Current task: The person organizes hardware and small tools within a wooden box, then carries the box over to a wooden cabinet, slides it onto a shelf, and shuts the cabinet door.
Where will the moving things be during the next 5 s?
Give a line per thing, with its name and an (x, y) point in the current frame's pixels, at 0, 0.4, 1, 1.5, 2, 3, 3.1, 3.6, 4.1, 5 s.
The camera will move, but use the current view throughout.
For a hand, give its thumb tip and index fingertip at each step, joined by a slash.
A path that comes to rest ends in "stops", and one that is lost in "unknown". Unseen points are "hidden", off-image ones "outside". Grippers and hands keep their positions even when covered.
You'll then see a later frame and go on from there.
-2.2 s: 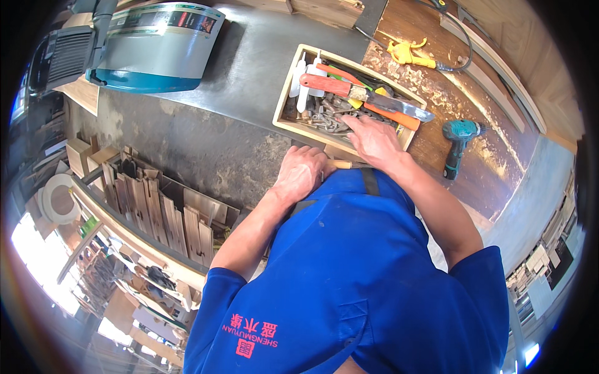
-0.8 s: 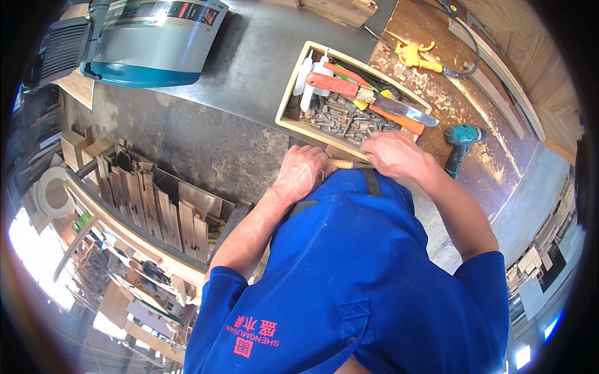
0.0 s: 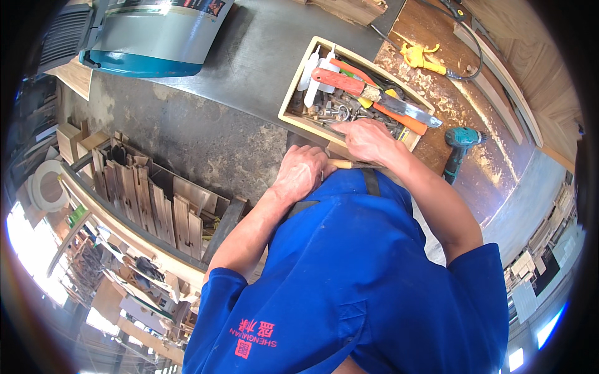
right hand: (352, 135)/(335, 124) (354, 133)/(339, 119) (353, 133)/(340, 124) (343, 134)/(331, 128) (343, 136)/(340, 135) (348, 124)/(342, 107) (345, 125)/(339, 104) (343, 127)/(341, 120) (348, 131)/(339, 114) (369, 127)/(374, 112)

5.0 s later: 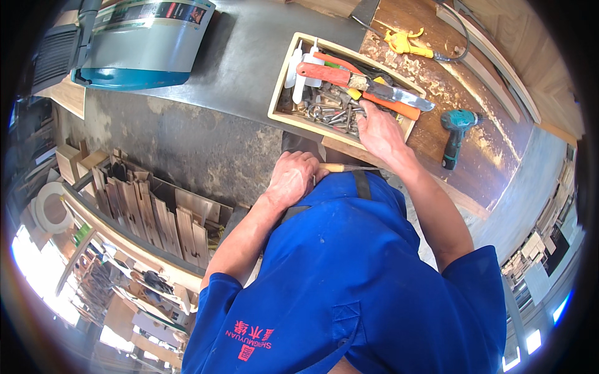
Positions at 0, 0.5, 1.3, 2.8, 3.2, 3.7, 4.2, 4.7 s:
orange-handled saw: (387, 103) (387, 103) (387, 103) (387, 103) (387, 103) (380, 102) (377, 104) (340, 68)
thin tool with wooden handle: (337, 167) (337, 166) (338, 165) (342, 163) (343, 161) (344, 141) (353, 118) (351, 109)
right hand: (361, 118)/(365, 103) (352, 116)/(358, 116) (366, 127)/(368, 110) (381, 140)/(371, 136) (383, 134)/(374, 123) (385, 108)/(387, 86) (381, 108)/(385, 92) (359, 90)/(356, 73)

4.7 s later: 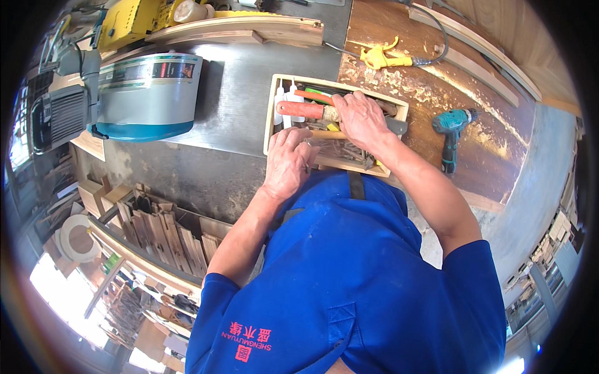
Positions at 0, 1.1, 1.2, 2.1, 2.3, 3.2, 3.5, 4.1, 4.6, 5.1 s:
large knife with red handle: (339, 114) (347, 152) stops
orange-handled saw: (321, 98) (353, 120) (350, 124) (349, 144) (349, 144) (357, 138) (362, 139) stops
green utility knife: (321, 93) (321, 93) (321, 93) (339, 102) (340, 101) (346, 113) stops
left hand: (314, 151)/(305, 155) (326, 160)/(320, 155) (325, 154)/(317, 152) (330, 119)/(326, 113) (331, 119)/(326, 114) (329, 116)/(327, 112) (333, 115)/(331, 112) (333, 112)/(331, 110) (332, 117)/(332, 112) (329, 117)/(331, 109)
right hand: (344, 114)/(339, 98) (359, 118)/(359, 110) (358, 124)/(360, 120) (356, 154)/(352, 140) (356, 155)/(352, 140) (368, 142)/(366, 134) (380, 124)/(379, 119) (385, 126)/(382, 123) (389, 149)/(389, 142) (388, 151)/(388, 142)

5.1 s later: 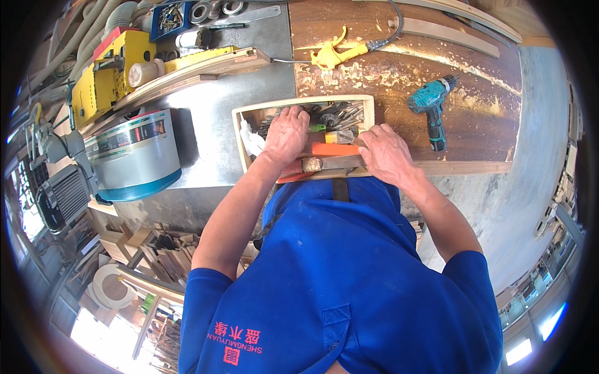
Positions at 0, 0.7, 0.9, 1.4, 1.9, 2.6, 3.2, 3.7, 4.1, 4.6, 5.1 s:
green utility knife: (314, 128) (316, 144) (315, 148) (316, 150) (315, 148) (311, 142) (310, 139) (308, 138) (306, 136) (274, 148) (274, 148)
white glue bottle: (254, 145) (254, 145) (254, 145) (254, 145) (254, 145) (254, 145) (254, 145) (254, 145) (254, 145) (243, 164) (229, 182)
left hand: (301, 129)/(301, 121) (301, 149)/(302, 140) (305, 158)/(302, 148) (317, 160)/(306, 148) (320, 162)/(307, 150) (321, 159)/(307, 149) (320, 160)/(307, 148) (321, 159)/(306, 149) (322, 162)/(308, 150) (262, 171)/(251, 164) (259, 186)/(251, 187)
right hand: (366, 149)/(365, 139) (368, 143)/(368, 131) (361, 139)/(362, 128) (345, 124)/(343, 120) (344, 122)/(339, 117) (350, 126)/(345, 121) (353, 129)/(343, 122) (352, 129)/(341, 121) (353, 131)/(343, 121) (287, 157)/(286, 149) (276, 139)/(273, 139)

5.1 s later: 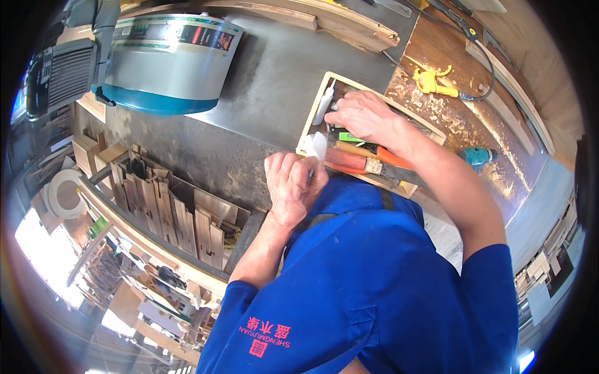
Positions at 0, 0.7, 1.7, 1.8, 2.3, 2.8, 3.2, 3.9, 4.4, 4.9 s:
green utility knife: (354, 137) (354, 137) (354, 137) (354, 137) (354, 137) (354, 137) (354, 137) (354, 137) (354, 137) (387, 139)
white glue bottle: (314, 149) (308, 161) (322, 126) (323, 125) (331, 138) stops
metal drill bit: hidden hidden (391, 64) (407, 51) (408, 52) (346, 115) hidden hidden hidden hidden
left hand: (314, 162)/(313, 161) (315, 174)/(306, 174) (322, 137)/(318, 131) (322, 138)/(317, 129) (326, 136)/(319, 117) (339, 158)/(339, 149) (322, 122)/(329, 99) (309, 122)/(303, 114) (329, 124)/(328, 113) (356, 140)/(361, 116)
right hand: (344, 122)/(339, 121) (346, 122)/(347, 120) (411, 81)/(409, 80) (423, 68)/(421, 65) (426, 65)/(425, 63) (366, 120)/(364, 117) (391, 136)/(388, 132) (399, 148)/(397, 145) (401, 154)/(401, 154) (399, 147)/(398, 129)

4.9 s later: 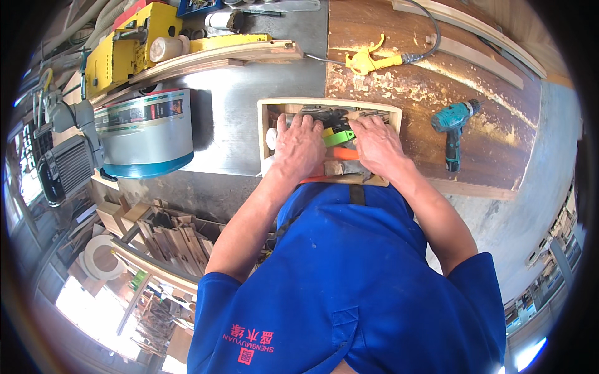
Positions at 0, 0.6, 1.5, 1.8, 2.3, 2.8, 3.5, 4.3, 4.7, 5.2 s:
green utility knife: (335, 138) (338, 148) (341, 150) (340, 150) (341, 151) (342, 150) (341, 151) (341, 150) (343, 150) hidden
left hand: (318, 146)/(315, 123) (317, 154)/(326, 136) (318, 158)/(332, 138) (319, 158)/(332, 139) (319, 159)/(331, 139) (319, 159)/(331, 140) (325, 160)/(331, 141) (322, 159)/(331, 140) (330, 158)/(332, 139) (340, 152)/(332, 132)
right hand: (360, 138)/(356, 121) (363, 147)/(357, 141) (362, 155)/(359, 143) (363, 155)/(359, 143) (363, 155)/(359, 142) (368, 149)/(361, 138) (354, 138)/(344, 126) (366, 139)/(361, 122) (355, 136)/(366, 118) (357, 147)/(363, 129)

